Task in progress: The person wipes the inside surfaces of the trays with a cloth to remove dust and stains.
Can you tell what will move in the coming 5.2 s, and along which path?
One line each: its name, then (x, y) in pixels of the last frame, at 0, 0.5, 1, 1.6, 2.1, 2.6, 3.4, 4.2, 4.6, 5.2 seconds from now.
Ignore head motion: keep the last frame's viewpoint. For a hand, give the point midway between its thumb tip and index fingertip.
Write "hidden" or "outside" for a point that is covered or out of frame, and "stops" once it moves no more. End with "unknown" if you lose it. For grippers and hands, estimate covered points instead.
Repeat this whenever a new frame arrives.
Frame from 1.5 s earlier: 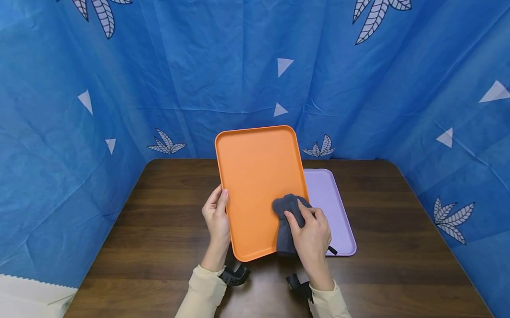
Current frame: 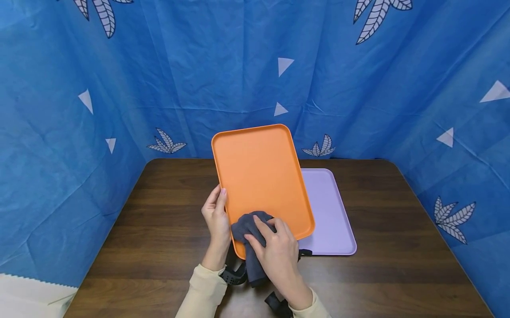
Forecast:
orange tray: (261, 188) (261, 187) (258, 187) (258, 187) (260, 189) (261, 189) (263, 189) (261, 186) (263, 188) (251, 188)
dark gray cloth: (254, 240) (264, 237) (294, 223) (291, 225) (273, 238) (253, 248) (254, 254) (276, 251) (302, 245) (336, 233)
left hand: (223, 186) (222, 185) (222, 185) (221, 185) (223, 185) (223, 186) (223, 186) (222, 185) (224, 185) (208, 185)
right hand: (247, 230) (259, 224) (297, 213) (294, 215) (272, 226) (247, 238) (247, 245) (273, 240) (300, 235) (342, 223)

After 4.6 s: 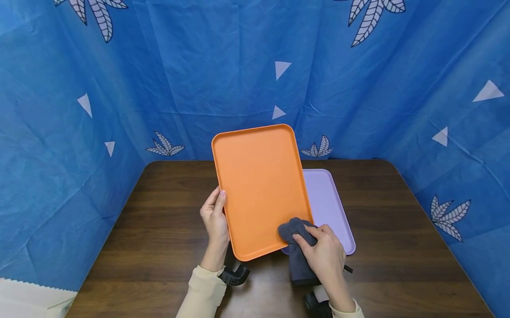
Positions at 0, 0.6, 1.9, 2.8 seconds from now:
orange tray: (261, 189) (249, 189) (230, 210) (233, 212)
dark gray cloth: (300, 245) (334, 233) (380, 214) (371, 216)
left hand: (223, 187) (207, 187) (194, 202) (201, 202)
right hand: (299, 235) (340, 223) (388, 205) (376, 206)

